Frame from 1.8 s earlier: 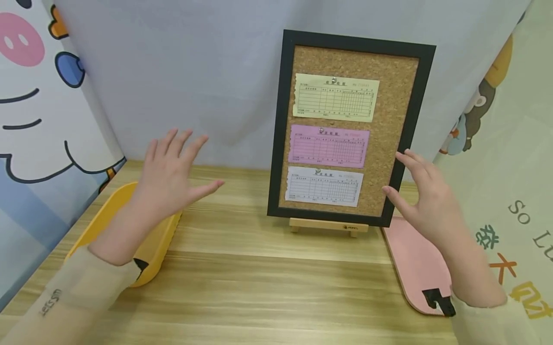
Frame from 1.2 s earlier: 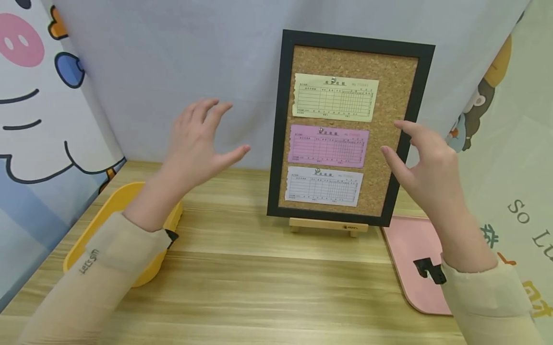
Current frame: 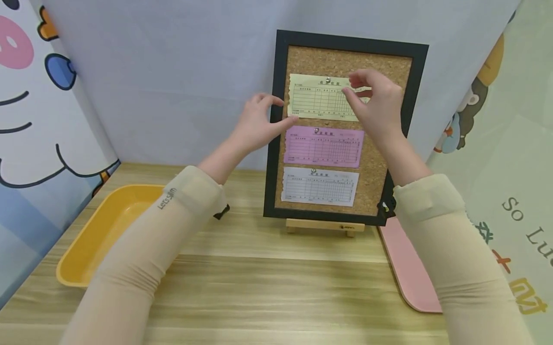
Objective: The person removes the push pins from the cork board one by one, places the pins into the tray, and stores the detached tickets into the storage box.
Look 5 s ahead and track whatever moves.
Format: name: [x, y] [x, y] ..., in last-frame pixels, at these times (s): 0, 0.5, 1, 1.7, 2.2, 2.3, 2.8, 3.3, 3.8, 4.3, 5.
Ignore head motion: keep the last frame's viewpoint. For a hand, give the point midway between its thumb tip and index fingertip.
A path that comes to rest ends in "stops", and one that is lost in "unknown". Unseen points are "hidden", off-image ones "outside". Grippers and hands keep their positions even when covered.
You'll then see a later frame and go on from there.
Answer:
right hand: [339, 88] [331, 86] [328, 86] stops

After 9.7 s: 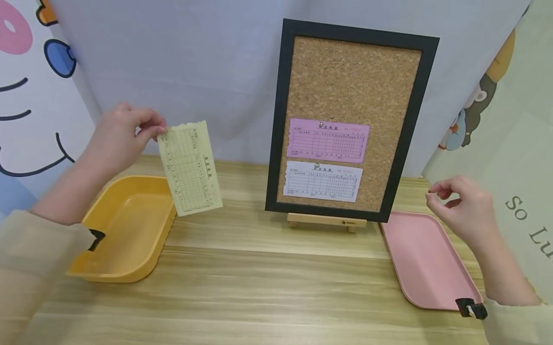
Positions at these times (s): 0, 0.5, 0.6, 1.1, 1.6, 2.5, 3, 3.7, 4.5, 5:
yellow paper ticket: [190, 169] [166, 188] [159, 191] [139, 203] [136, 215] [142, 228] [140, 233] stops
small metal push pin: [429, 193] [425, 207] [424, 210] [419, 222] [411, 235] [413, 242] stops
left hand: [168, 133] [159, 147] [156, 149] [141, 160] [139, 175] [144, 194] [144, 197] [153, 183] [180, 172] [202, 170]
right hand: [419, 194] [416, 207] [415, 210] [408, 222] [401, 233] [402, 240] [403, 241] [405, 234] [408, 211] [402, 202]

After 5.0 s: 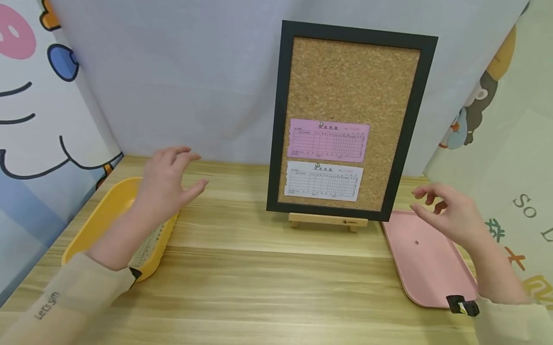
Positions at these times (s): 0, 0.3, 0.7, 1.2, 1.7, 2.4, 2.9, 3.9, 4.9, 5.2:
pink paper ticket: [328, 141] [328, 141] [328, 141] [328, 141] [328, 141] [328, 141] [328, 141] [315, 139] stops
left hand: [203, 170] [215, 169] [234, 160] [258, 156] [277, 143] [288, 130] [291, 129] [292, 134] stops
right hand: [403, 201] [397, 194] [384, 177] [359, 162] [339, 148] [321, 134] [318, 129] stops

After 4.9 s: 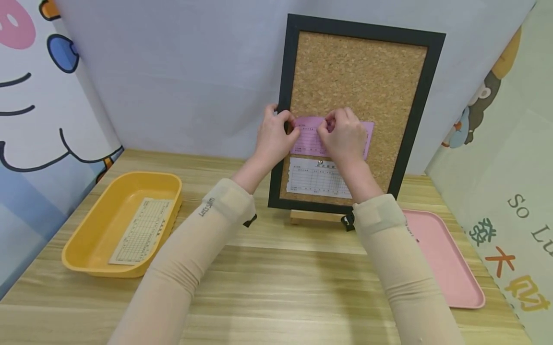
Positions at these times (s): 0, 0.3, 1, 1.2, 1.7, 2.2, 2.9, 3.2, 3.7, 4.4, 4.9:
small metal push pin: [326, 120] [326, 120] [326, 120] [326, 120] [326, 120] [326, 120] [327, 121] [331, 122] [342, 118] [367, 117] [388, 124]
left hand: [292, 131] [292, 131] [292, 131] [293, 131] [293, 132] [292, 131] [292, 131] [292, 130] [287, 128] [278, 125] [271, 126]
right hand: [321, 124] [321, 124] [322, 124] [322, 125] [322, 125] [321, 125] [323, 124] [327, 127] [339, 124] [362, 121] [382, 126]

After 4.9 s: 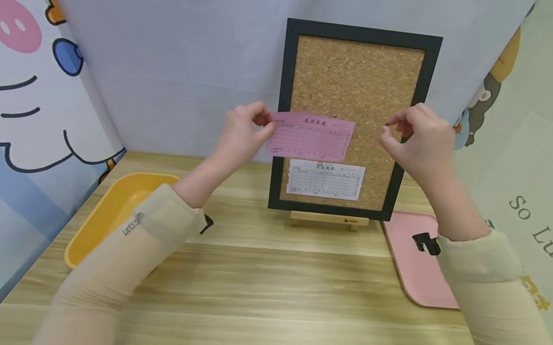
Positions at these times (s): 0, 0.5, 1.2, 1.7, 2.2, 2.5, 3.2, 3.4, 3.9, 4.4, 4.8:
pink paper ticket: [311, 136] [291, 143] [250, 156] [223, 163] [198, 168] [175, 174] [147, 195] [143, 204] [136, 219] [138, 228] [142, 232]
small metal push pin: [385, 126] [407, 134] [437, 153] [450, 170] [447, 185] [440, 191] [435, 202] [432, 206] [425, 217] [418, 230] [414, 236]
left hand: [271, 127] [250, 128] [217, 132] [197, 134] [180, 134] [165, 137] [151, 156] [150, 162] [149, 179] [153, 192] [156, 199]
right hand: [380, 128] [402, 136] [429, 157] [441, 173] [437, 187] [429, 194] [423, 203] [420, 207] [414, 217] [407, 229] [404, 233]

